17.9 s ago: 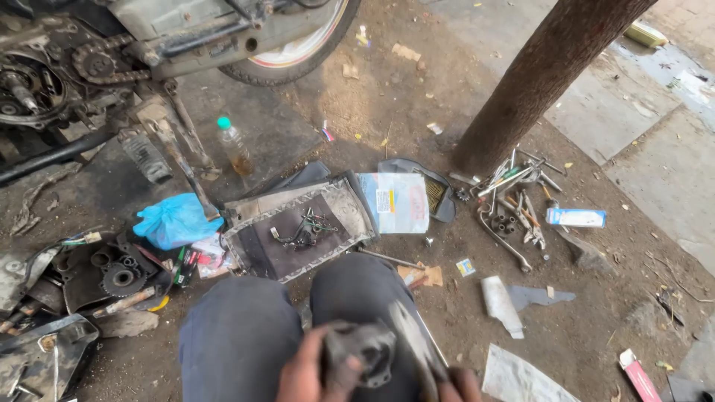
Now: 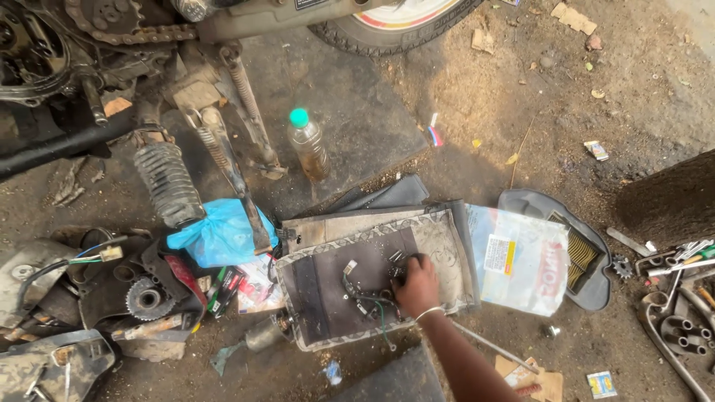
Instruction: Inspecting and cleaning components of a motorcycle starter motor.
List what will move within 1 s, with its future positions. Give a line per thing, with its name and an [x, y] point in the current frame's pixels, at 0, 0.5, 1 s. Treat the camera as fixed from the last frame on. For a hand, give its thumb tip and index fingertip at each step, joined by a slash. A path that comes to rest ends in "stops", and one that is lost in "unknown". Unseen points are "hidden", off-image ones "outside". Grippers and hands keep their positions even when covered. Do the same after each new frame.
dark metal starter motor end cover: [404, 271] [489, 336] outside
right hand: [394, 280]/[405, 263] [462, 335]/[470, 322] outside

